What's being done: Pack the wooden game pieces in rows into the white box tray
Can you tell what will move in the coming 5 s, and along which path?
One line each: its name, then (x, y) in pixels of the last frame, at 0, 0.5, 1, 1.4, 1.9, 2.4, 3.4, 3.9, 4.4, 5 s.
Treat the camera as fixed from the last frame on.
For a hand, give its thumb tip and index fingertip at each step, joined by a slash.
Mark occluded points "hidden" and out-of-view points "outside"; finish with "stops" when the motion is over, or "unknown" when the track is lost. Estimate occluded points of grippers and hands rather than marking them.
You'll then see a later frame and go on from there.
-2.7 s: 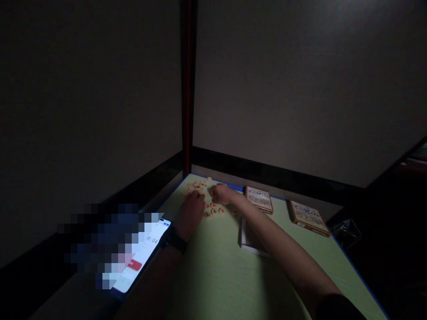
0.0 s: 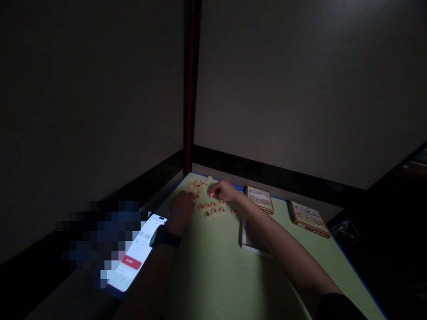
left hand: (192, 202)/(192, 201) (194, 202)/(194, 204) (193, 200)/(196, 203) (192, 203)/(195, 202) (198, 204)/(199, 206) (183, 197)/(186, 197) (186, 197)/(189, 197) (193, 190)/(194, 189) (198, 187)/(199, 184) (194, 194)/(196, 190)
right hand: (217, 197)/(209, 196) (216, 194)/(212, 198) (205, 195)/(200, 196) (210, 198)/(201, 198) (213, 190)/(203, 192) (212, 195)/(207, 196) (197, 196)/(190, 197) (196, 188)/(194, 193) (208, 185)/(207, 181) (212, 190)/(210, 187)

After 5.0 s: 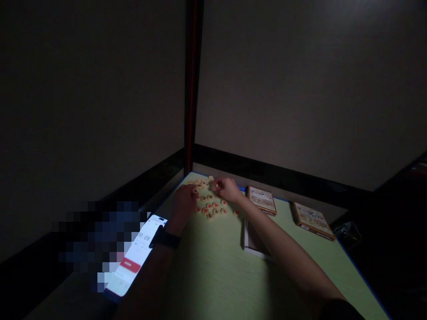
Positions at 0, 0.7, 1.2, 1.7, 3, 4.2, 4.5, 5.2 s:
left hand: (194, 194)/(196, 190) (193, 205)/(195, 202) (187, 204)/(191, 204) (199, 193)/(200, 182) (230, 231)/(225, 229) (225, 218)/(221, 217) (222, 213)/(219, 215) (225, 218)/(222, 220)
right hand: (213, 190)/(211, 186) (210, 191)/(208, 191) (199, 190)/(193, 191) (198, 188)/(196, 183) (233, 206)/(230, 206) (210, 190)/(203, 190) (209, 187)/(205, 188) (211, 194)/(208, 191)

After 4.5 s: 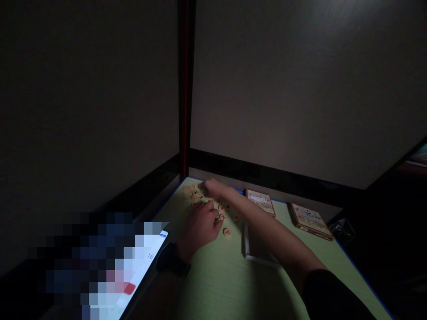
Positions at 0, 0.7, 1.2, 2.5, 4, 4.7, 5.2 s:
left hand: (221, 220)/(218, 222) (225, 225)/(221, 227) (225, 227)/(222, 228) (227, 230)/(223, 231) (226, 231)/(223, 232) (227, 232)/(224, 234) (188, 201)/(190, 201)
right hand: (207, 193)/(203, 194) (209, 200)/(206, 196) (216, 193)/(208, 195) (206, 190)/(202, 191) (202, 191)/(195, 195) (201, 194)/(193, 197) (200, 186)/(191, 184)

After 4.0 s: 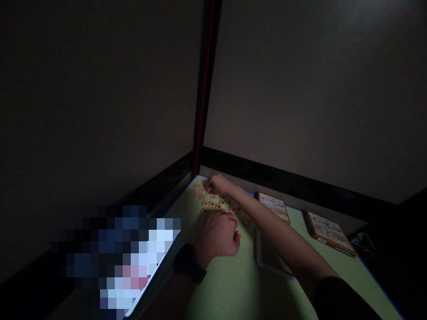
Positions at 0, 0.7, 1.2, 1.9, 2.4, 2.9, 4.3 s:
left hand: (238, 234)/(234, 235) (239, 236)/(235, 237) (199, 200)/(201, 199) (197, 193)/(199, 196) (196, 195)/(198, 196) (197, 190)/(198, 192) (193, 187)/(197, 188)
right hand: (213, 191)/(206, 194) (211, 193)/(203, 196) (210, 185)/(201, 182) (214, 185)/(206, 186) (208, 186)/(204, 187) (204, 191)/(199, 189) (204, 188)/(200, 188)

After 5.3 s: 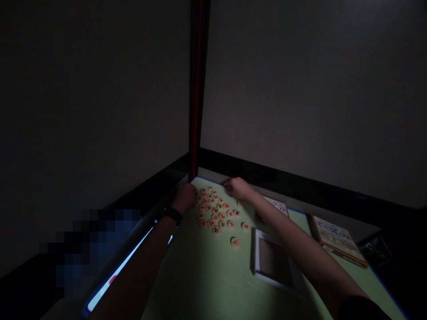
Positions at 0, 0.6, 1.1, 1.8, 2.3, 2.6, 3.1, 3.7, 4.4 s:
left hand: (194, 193)/(196, 197) (264, 259)/(260, 256) (251, 252)/(249, 253) (239, 246)/(240, 246) (239, 248)/(241, 247) (245, 260)/(247, 261) (257, 270)/(259, 268) (266, 275)/(269, 275) (257, 290)/(256, 286)
right hand: (230, 190)/(225, 191) (239, 196)/(231, 196) (241, 203)/(235, 205) (248, 209)/(241, 212) (247, 209)/(238, 207) (250, 225)/(239, 217) (289, 220)/(277, 218) (290, 241)/(279, 235) (246, 218)/(235, 211)

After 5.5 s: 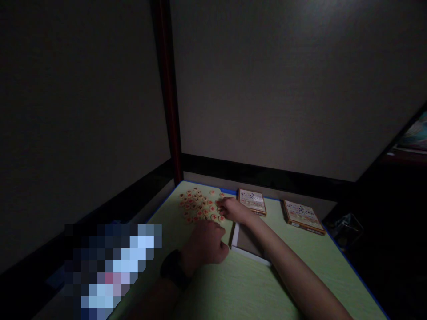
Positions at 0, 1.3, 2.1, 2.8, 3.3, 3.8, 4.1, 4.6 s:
round wooden game piece: hidden hidden (198, 190) (243, 221) (239, 222) (239, 222) (240, 223) (241, 226)
left hand: (221, 244)/(219, 241) (235, 245)/(232, 247) (239, 251)/(234, 252) (239, 243)/(236, 248) stops
right hand: (223, 212)/(221, 214) (210, 199)/(207, 201) (203, 198)/(199, 197) (245, 226)/(242, 220) (246, 227)/(240, 224) (242, 224)/(237, 218) (241, 221)/(239, 223) (252, 239)/(244, 235)

